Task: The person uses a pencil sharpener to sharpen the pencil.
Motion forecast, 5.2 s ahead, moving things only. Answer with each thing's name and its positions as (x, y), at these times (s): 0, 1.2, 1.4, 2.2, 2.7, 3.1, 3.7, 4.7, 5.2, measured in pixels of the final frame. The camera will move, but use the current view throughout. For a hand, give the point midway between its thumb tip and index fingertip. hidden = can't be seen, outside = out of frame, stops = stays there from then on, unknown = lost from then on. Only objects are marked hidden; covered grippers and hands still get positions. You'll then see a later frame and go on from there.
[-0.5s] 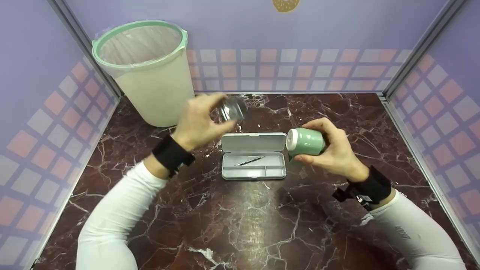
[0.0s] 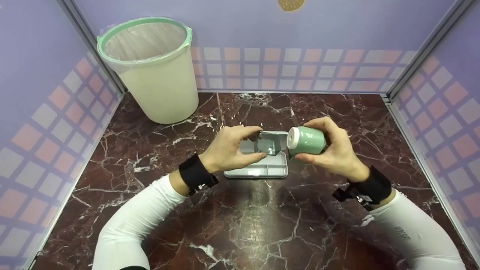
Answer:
green pencil sharpener: (307, 141) (306, 142) (305, 144) (303, 147) (303, 148) (304, 147) (308, 147) (310, 156) (311, 159)
clear plastic shavings drawer: (266, 144) (275, 150) (279, 152) (282, 155) (284, 156) (283, 155) (288, 154) hidden hidden
left hand: (261, 142) (276, 146) (278, 150) (287, 153) (290, 155) (293, 156) (294, 151) (299, 158) (299, 162)
right hand: (300, 139) (299, 141) (297, 142) (296, 145) (296, 147) (297, 146) (299, 145) (301, 155) (302, 159)

